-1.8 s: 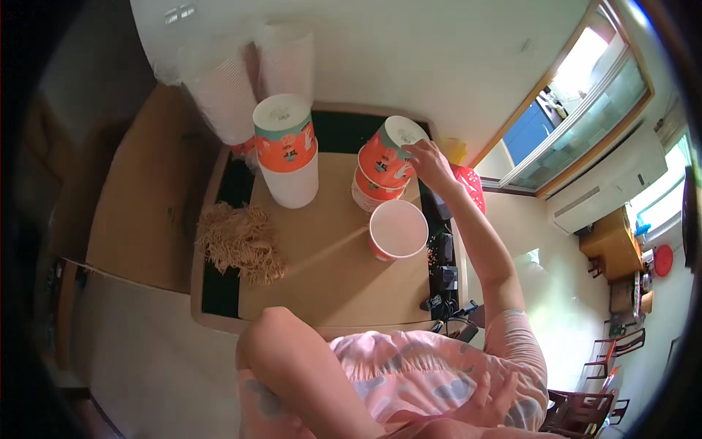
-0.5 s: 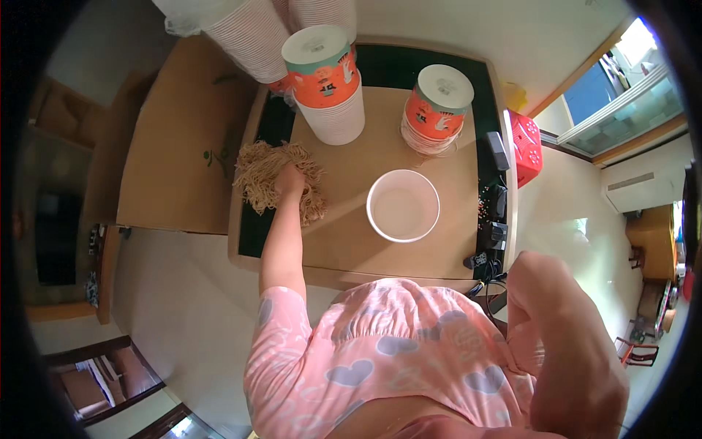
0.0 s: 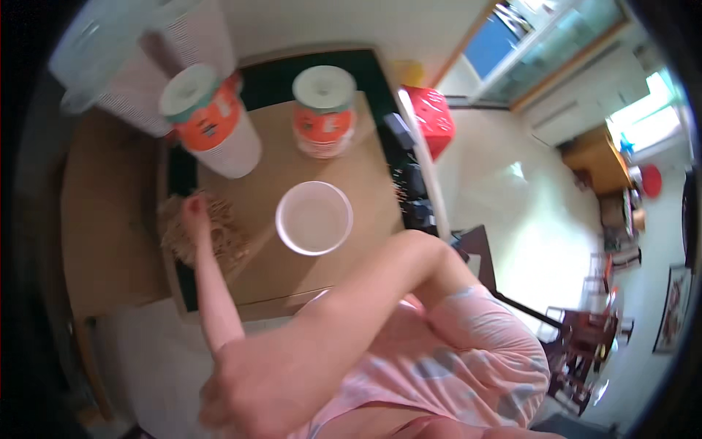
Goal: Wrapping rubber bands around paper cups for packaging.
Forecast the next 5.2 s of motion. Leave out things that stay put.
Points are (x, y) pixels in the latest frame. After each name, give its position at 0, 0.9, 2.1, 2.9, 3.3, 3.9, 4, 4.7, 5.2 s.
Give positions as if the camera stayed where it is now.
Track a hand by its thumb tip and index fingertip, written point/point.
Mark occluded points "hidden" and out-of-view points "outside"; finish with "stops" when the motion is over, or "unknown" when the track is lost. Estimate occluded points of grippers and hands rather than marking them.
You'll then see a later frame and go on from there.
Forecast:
piece of tan string: hidden (267, 245) hidden hidden (329, 254) (344, 239) (350, 228) (358, 227) (361, 226)
left hand: (199, 196)/(198, 197) (252, 247)/(253, 247) (327, 257)/(322, 267) (337, 258)/(338, 257) (327, 252)/(325, 254) (341, 237)/(336, 245) (341, 226)/(339, 230) (350, 226)/(351, 218) (355, 227)/(354, 226)
right hand: (266, 435)/(234, 435) (309, 327)/(299, 327) (335, 262)/(333, 277) (339, 253)/(334, 265) (335, 259)/(335, 253) (347, 244)/(349, 242) (356, 227)/(357, 228) (362, 222)/(362, 222) (363, 225)/(363, 225)

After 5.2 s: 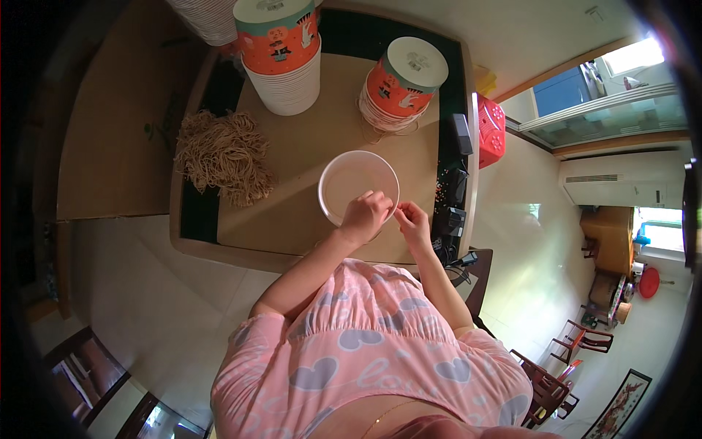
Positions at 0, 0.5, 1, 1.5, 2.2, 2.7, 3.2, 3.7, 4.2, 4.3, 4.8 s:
orange paper cup with white interior: (359, 185) (360, 187) (357, 194) (357, 196) (351, 190) (346, 193) (353, 186) stops
piece of tan string: (393, 211) (385, 206) (370, 203) (370, 206) (348, 220) (355, 215) (360, 212) (365, 208) (365, 207) (366, 209) (359, 218)
left hand: (388, 210)/(387, 209) (374, 199)/(374, 202) (374, 201)/(374, 203) (367, 207)/(365, 202) (320, 225)/(315, 225) (348, 211)/(343, 210) (363, 215)/(359, 213) (360, 213)/(357, 213) (361, 214)/(358, 213) (362, 215)/(358, 214) (347, 229)/(340, 225)
right hand: (394, 210)/(394, 210) (390, 236)/(389, 230) (380, 208)/(381, 202) (378, 212)/(378, 207) (372, 209)/(374, 207) (366, 221)/(367, 218) (368, 212)/(368, 212) (373, 209)/(369, 196) (372, 207)/(376, 207) (372, 207)/(376, 207) (378, 208)/(378, 206)

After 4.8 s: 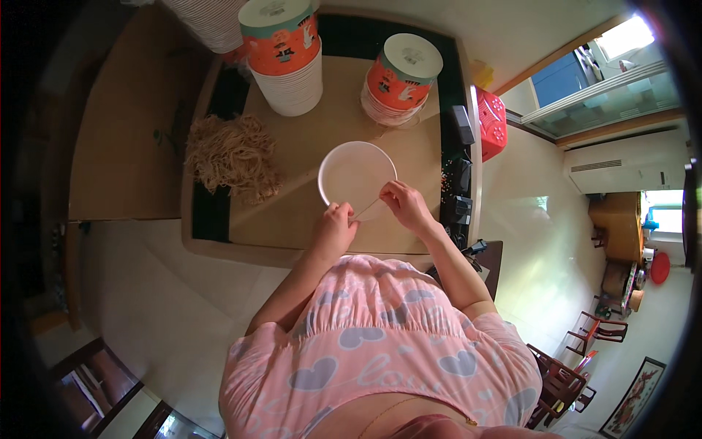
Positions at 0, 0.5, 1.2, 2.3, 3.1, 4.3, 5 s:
orange paper cup with white interior: (358, 180) (350, 195) (345, 200) (344, 204) (342, 205) hidden (340, 204)
left hand: (356, 220)/(349, 216) (346, 237)/(346, 236) (365, 213)/(366, 216) (366, 215)/(368, 220) (366, 212)/(368, 217) (368, 224)/(367, 221) (365, 221)/(365, 213)
right hand: (385, 198)/(385, 196) (380, 202)/(383, 201) (377, 217)/(377, 214) stops

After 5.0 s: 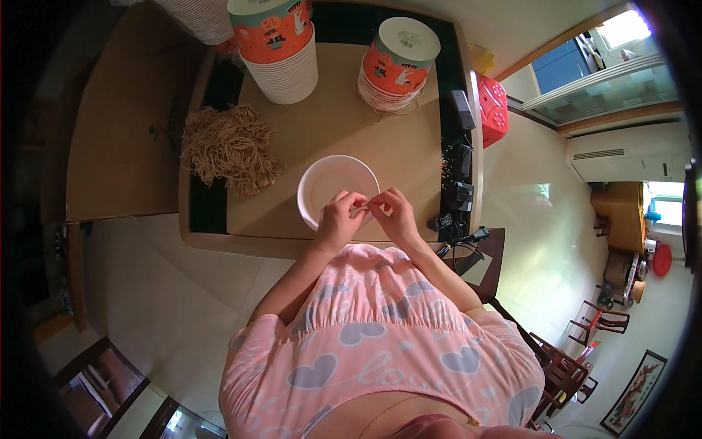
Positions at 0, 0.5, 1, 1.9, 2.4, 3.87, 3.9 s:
left hand: (364, 208)/(363, 201) (361, 207)/(363, 203) (357, 206)/(356, 202) (352, 209)/(351, 207) (351, 210)/(351, 208) (345, 211)/(346, 210) (346, 211)/(346, 210)

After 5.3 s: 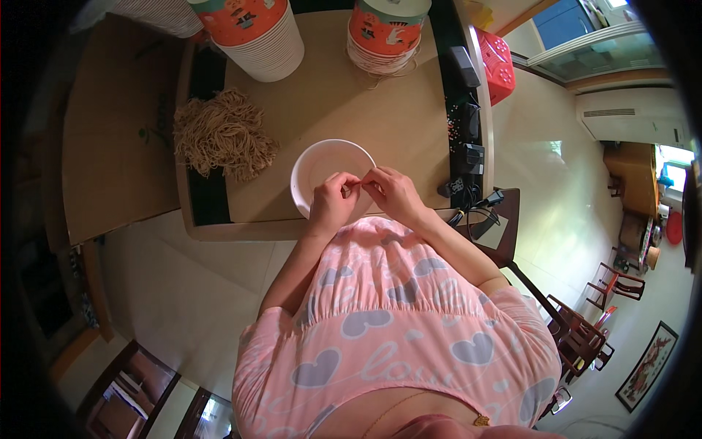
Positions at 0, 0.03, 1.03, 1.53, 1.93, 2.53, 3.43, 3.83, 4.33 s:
orange paper cup with white interior: (332, 179) (332, 179) (329, 186) (328, 184) (363, 189) (362, 118) stops
piece of tan string: (360, 183) (360, 183) (373, 204) (374, 180) (332, 141) (325, 158) (341, 163) (344, 169) (342, 150)
left hand: (357, 185)/(357, 180) (357, 185)/(356, 181) (371, 217)/(368, 219) (388, 202)/(389, 203) (285, 141)/(290, 141) (307, 177)/(315, 178) (346, 203)/(349, 203) (352, 207)/(357, 205) (366, 186)/(370, 183)
right hand: (368, 187)/(369, 183) (368, 187)/(369, 183) (374, 194)/(374, 190) (370, 194)/(374, 173) (378, 154)/(370, 147) (340, 224)/(336, 214) (395, 177)/(389, 169) (378, 195)/(370, 195) (386, 179)/(378, 175)

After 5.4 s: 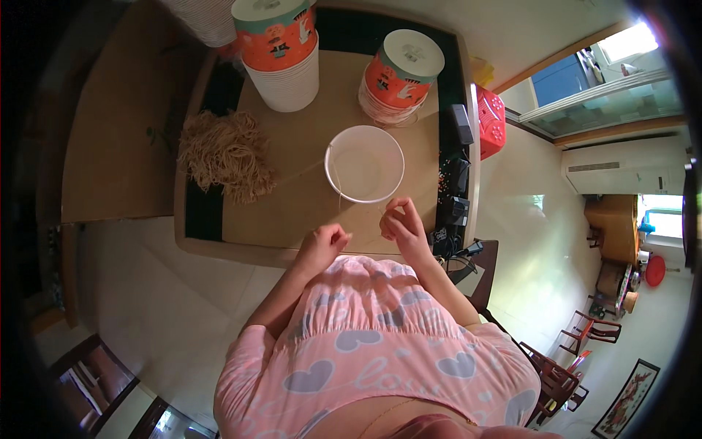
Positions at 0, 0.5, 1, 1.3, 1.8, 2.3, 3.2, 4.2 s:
orange paper cup with white interior: (364, 164) (364, 164) (364, 164) (364, 164) (364, 164) (364, 172) (369, 175) (354, 181)
piece of tan string: (339, 198) (339, 191) (335, 179) (335, 179) (335, 180) (334, 182) (339, 198) (355, 211)
left hand: (350, 235)/(340, 242) (374, 211)/(368, 224) (389, 191)/(385, 191) (386, 189)/(389, 184) (391, 193)/(390, 192) (386, 186)/(385, 186) (347, 196)/(342, 195) (317, 191)/(313, 175)
right hand: (388, 218)/(390, 209) (379, 221)/(381, 214) (402, 197)/(403, 198) (400, 192)/(401, 192) (398, 194)/(397, 192) (392, 192)/(390, 186) (387, 193)/(389, 192) (370, 206)/(370, 203)

